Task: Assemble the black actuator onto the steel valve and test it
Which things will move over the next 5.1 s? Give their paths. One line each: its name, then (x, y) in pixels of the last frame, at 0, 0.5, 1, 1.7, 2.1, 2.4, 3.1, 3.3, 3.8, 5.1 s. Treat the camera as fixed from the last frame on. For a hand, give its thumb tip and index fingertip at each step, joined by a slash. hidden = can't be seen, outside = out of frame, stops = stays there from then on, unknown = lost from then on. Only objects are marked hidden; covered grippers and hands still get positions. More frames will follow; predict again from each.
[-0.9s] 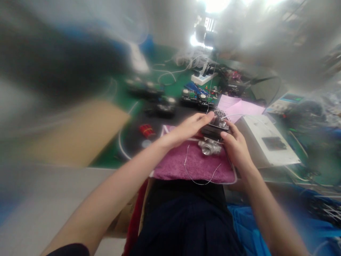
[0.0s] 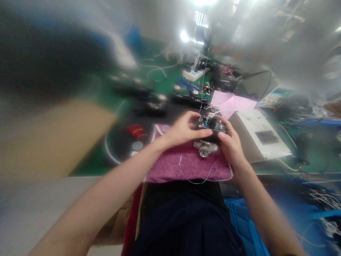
left hand: (211, 133)/(203, 118) (211, 134)/(203, 119) (210, 127)/(203, 118) (210, 120)/(204, 123) (206, 121)/(202, 121) (206, 121)/(200, 119) (207, 128)/(202, 118) (209, 135)/(205, 118) (210, 142)/(208, 120) (210, 142)/(208, 120)
right hand: (219, 133)/(218, 117) (218, 134)/(219, 118) (219, 129)/(217, 117) (220, 122)/(213, 119) (252, 118)/(250, 110) (260, 117)/(258, 116) (270, 115)/(268, 109) (233, 127)/(231, 123) (220, 130)/(222, 129) (222, 132)/(220, 128)

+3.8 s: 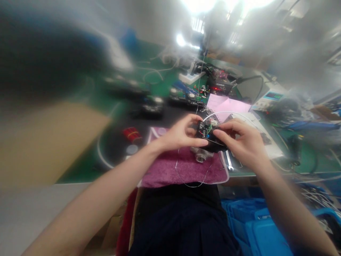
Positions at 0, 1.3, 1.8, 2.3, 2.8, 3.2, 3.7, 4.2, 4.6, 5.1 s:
left hand: (206, 144)/(204, 123) (206, 145)/(204, 123) (206, 141)/(203, 122) (205, 140)/(203, 122) (205, 136)/(203, 121) (204, 125)/(201, 123) (205, 125)/(201, 124) (204, 127)/(201, 122) stops
right hand: (216, 132)/(218, 132) (218, 135)/(216, 131) (216, 130)/(216, 129) (216, 129)/(215, 128) (214, 126)/(213, 124) (209, 119)/(209, 123) (210, 119)/(209, 123) stops

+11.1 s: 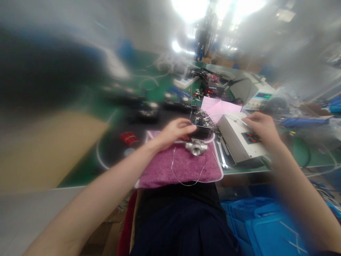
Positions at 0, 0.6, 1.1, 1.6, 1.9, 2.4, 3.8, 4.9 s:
black actuator with steel valve: (200, 134) (200, 134) (200, 134) (200, 134) (200, 135) (200, 135) (202, 138) (204, 143)
left hand: (194, 127)/(192, 123) (195, 127)/(192, 123) (195, 127)/(192, 122) (195, 127)/(192, 123) (194, 127)/(191, 123) (194, 127)/(192, 123) (196, 137)/(198, 122) (199, 140)/(195, 124)

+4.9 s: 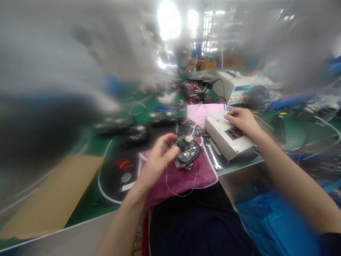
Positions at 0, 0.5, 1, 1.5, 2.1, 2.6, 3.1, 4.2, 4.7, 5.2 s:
black actuator with steel valve: (187, 152) (184, 152) (185, 153) (183, 155) stops
thin steel hex key: (222, 154) (222, 154) (222, 154) (222, 155) (216, 155) (198, 152) (198, 155) (200, 152) stops
left hand: (180, 151)/(176, 136) (185, 169)/(184, 134) (184, 168)/(177, 136) (178, 171)/(179, 137) stops
right hand: (227, 118)/(228, 119) (227, 116)/(228, 118) (241, 166)/(236, 161) (231, 178)/(228, 168) (232, 157)/(235, 157) (211, 154)/(215, 151) (211, 158)/(213, 157) (210, 153)/(213, 148) (208, 156)/(212, 153) (217, 159)/(210, 156)

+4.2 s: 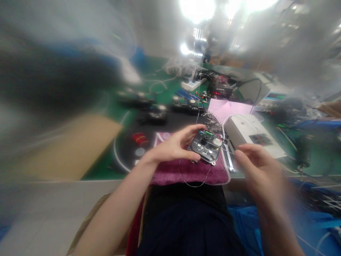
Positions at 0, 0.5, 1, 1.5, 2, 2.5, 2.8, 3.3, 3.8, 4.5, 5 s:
right hand: (236, 153)/(239, 149) (233, 155)/(236, 153) (240, 161)/(234, 155) (232, 155)/(230, 160) (235, 162)/(234, 157) (238, 164)/(238, 158) (235, 152)/(240, 163) (233, 157)/(234, 152) (244, 166)/(232, 157) (236, 157)/(231, 156) (234, 157)/(230, 157)

